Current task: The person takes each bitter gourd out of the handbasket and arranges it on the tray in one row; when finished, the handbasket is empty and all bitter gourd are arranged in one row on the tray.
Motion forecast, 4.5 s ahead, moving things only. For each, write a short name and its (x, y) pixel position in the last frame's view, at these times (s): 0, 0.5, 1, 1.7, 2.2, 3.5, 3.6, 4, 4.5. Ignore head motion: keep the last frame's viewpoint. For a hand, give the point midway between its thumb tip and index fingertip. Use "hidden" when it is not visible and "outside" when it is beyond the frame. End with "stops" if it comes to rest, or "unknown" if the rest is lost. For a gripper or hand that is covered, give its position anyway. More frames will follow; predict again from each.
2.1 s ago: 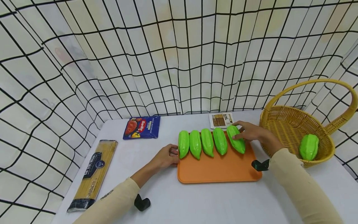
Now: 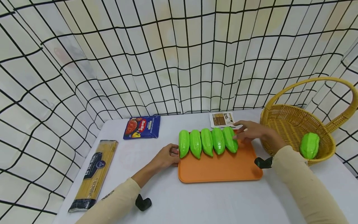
right hand: (226, 131) (232, 131) (253, 135) (275, 125) (288, 124) (285, 125) (284, 125) (286, 130) (289, 134)

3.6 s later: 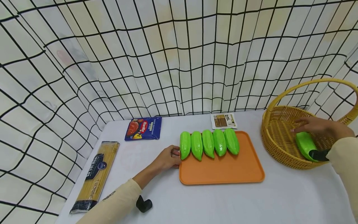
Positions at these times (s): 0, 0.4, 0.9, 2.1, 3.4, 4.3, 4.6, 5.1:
green bitter gourd: (307, 146) (306, 146) (307, 146) (300, 140) (295, 141) (287, 140) (280, 140) (263, 140)
right hand: (286, 127) (289, 132) (292, 136) (285, 129) (281, 129) (273, 127) (265, 128) (250, 127)

